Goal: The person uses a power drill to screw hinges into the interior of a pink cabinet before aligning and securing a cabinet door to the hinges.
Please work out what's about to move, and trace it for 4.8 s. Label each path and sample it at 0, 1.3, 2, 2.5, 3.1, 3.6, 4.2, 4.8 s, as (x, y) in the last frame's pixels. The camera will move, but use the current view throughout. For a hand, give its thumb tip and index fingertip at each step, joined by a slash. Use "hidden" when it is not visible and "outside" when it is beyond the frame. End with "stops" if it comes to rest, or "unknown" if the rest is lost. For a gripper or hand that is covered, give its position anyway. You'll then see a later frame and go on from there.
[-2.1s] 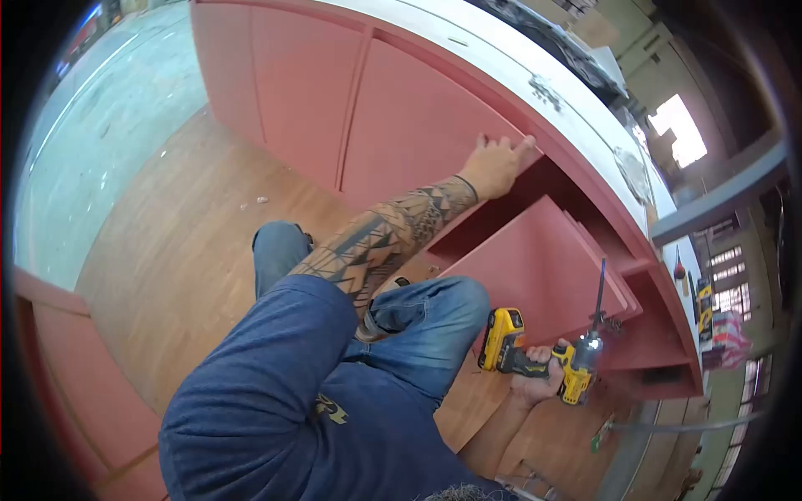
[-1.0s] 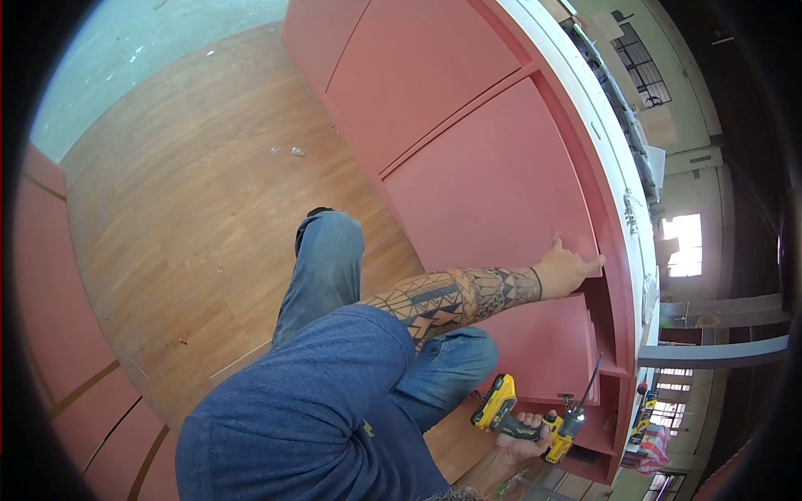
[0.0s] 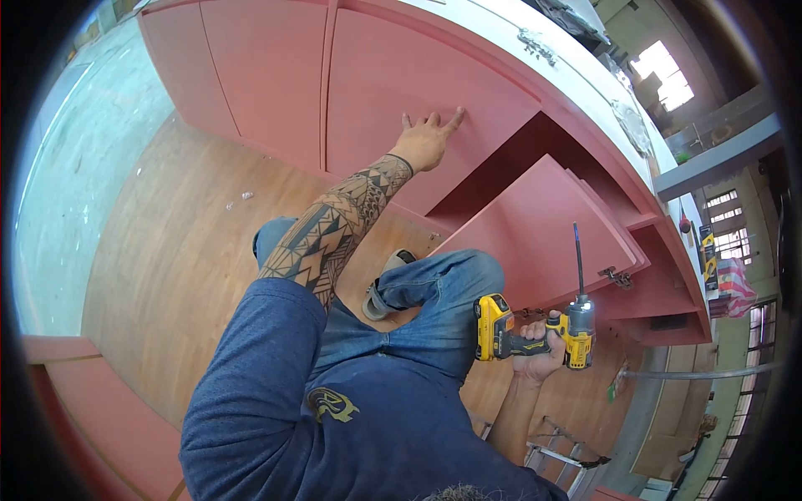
yellow and black cordless drill: (541, 341) (532, 337) (531, 336) (531, 335) (530, 338) (529, 338) (529, 337) (525, 307)
pink hinged cabinet door: (403, 110) (403, 110) (403, 110) (403, 110) (403, 110) (428, 136) (410, 161) (347, 176)
left hand: (436, 147)/(460, 111) (484, 103)/(500, 67) (484, 101)/(497, 67) (482, 101)/(497, 68) (483, 83)/(499, 69) (481, 101)/(506, 74) (471, 145)/(486, 110) (363, 204)/(351, 134)
right hand: (555, 335)/(554, 312) (546, 330)/(542, 308) (549, 327)/(543, 306) (548, 327)/(542, 307) (546, 329)/(542, 309) (543, 328)/(539, 308) (543, 327)/(538, 307) (541, 285)/(529, 265)

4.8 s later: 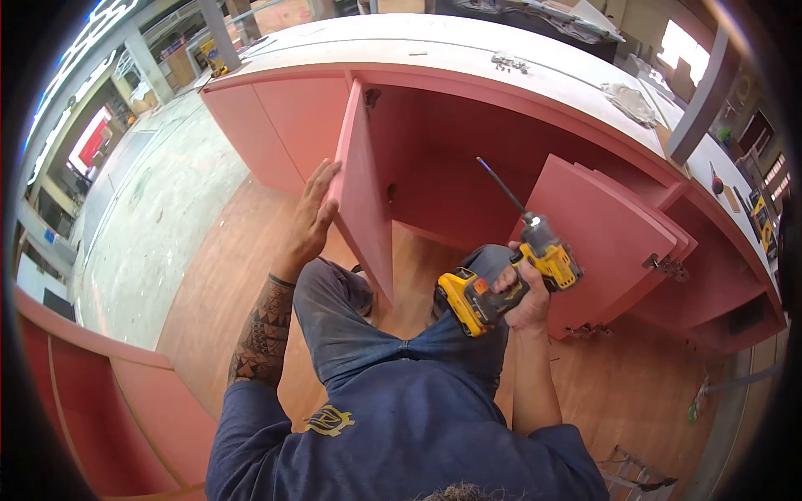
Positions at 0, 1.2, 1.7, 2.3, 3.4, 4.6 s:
yellow and black cordless drill: (515, 288) (432, 216) stops
pink hinged cabinet door: (363, 200) (322, 189) (311, 194) (306, 201) stops
left hand: (337, 200)/(337, 164) (307, 244)/(303, 244) (312, 241)/(302, 245) (310, 243)/(302, 246) (315, 240)/(308, 244) (314, 241)/(309, 244)
right hand: (525, 263)/(514, 247) (433, 194)/(434, 197) (432, 202)/(430, 204) stops

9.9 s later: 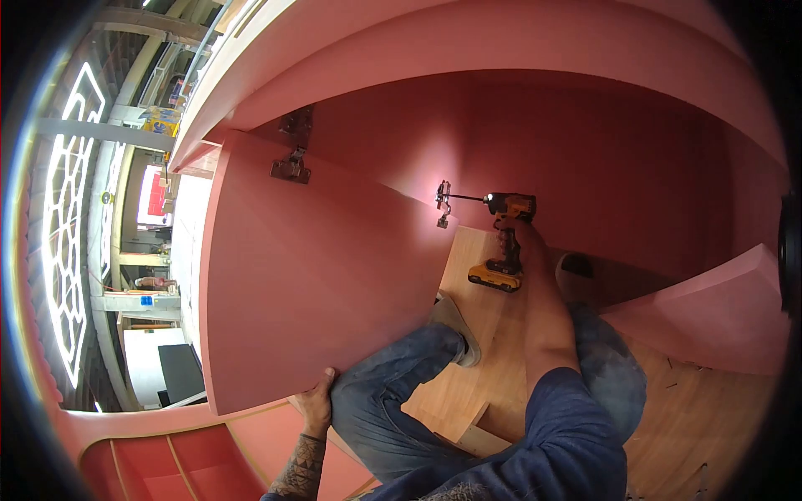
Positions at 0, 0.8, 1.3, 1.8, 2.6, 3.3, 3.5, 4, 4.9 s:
yellow and black cordless drill: (508, 240) (503, 240) (502, 239) (502, 242) (513, 404) (574, 500) stops
pink hinged cabinet door: (322, 269) (319, 267) (318, 267) (318, 263) (324, 292) (420, 254) (448, 204) (445, 166) (452, 163)
left hand: (329, 372)/(327, 369) (327, 371)/(325, 369) (328, 370)/(326, 369) (327, 371)/(325, 370) (315, 411)/(312, 398) (495, 417)/(501, 385) (524, 355)/(551, 322) (545, 312)/(575, 260) (550, 303)/(561, 243)
right hand: (499, 223)/(501, 223) (495, 222)/(495, 224) (493, 222)/(493, 224) (492, 227)/(490, 226) (505, 380)/(507, 367) outside/(603, 491) stops

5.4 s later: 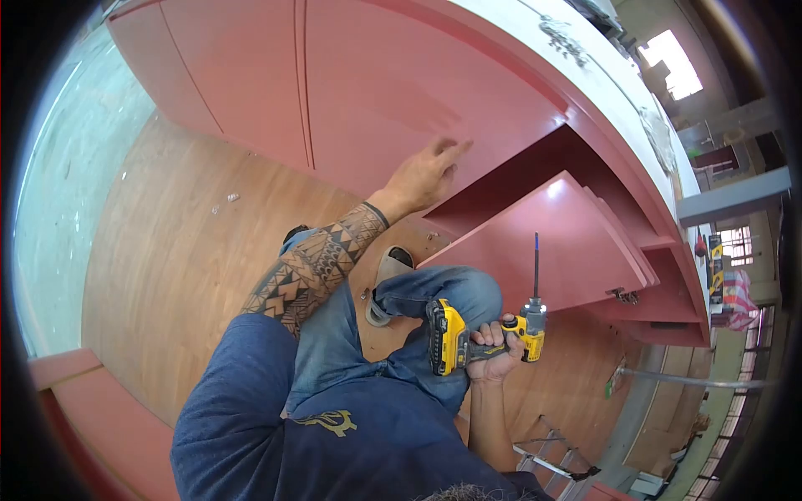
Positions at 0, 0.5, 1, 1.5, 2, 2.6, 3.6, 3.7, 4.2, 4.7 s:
yellow and black cordless drill: (489, 344) (490, 349) (490, 348) (490, 349) (490, 348) (488, 346) (491, 345) (491, 341) (440, 279) (393, 203)
pink hinged cabinet door: (403, 106) (403, 106) (399, 110) (400, 108) (387, 105) (387, 105) (350, 163) (335, 169) (272, 158) (236, 136)
left hand: (454, 172)/(469, 142) (507, 126)/(541, 96) (509, 127)/(540, 96) (507, 125)/(544, 87) (508, 120)/(541, 81) (513, 122)/(533, 84) (434, 276)/(426, 203) (398, 303)/(379, 210) (214, 251)/(208, 243) (222, 242)/(214, 234)
right hand: (514, 336)/(510, 318) (515, 338)/(511, 321) (514, 336)/(510, 319) (513, 338)/(510, 320) (512, 339)/(510, 323) (512, 334)/(510, 320) (528, 327)/(509, 316) (527, 318)/(504, 308) (448, 245)/(445, 242) (398, 177)/(398, 180)

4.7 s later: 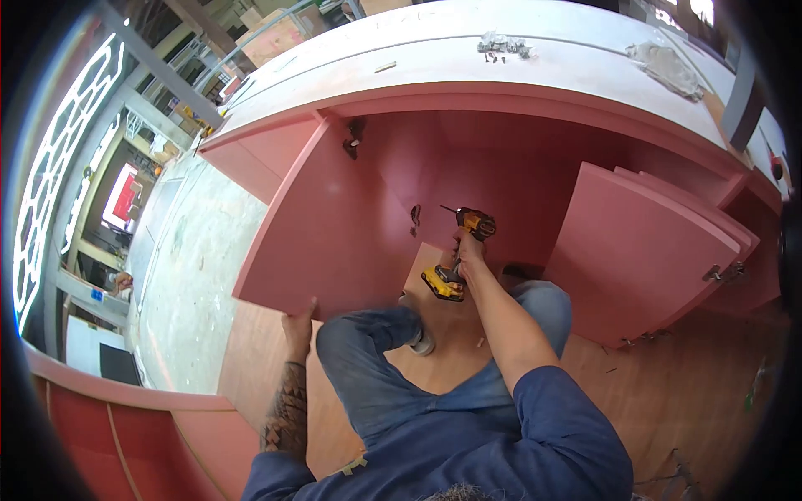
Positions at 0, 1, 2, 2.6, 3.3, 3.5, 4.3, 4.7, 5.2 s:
pink hinged cabinet door: (328, 228) (318, 250) (319, 251) (317, 252) (317, 251) (319, 250) (313, 254) stops

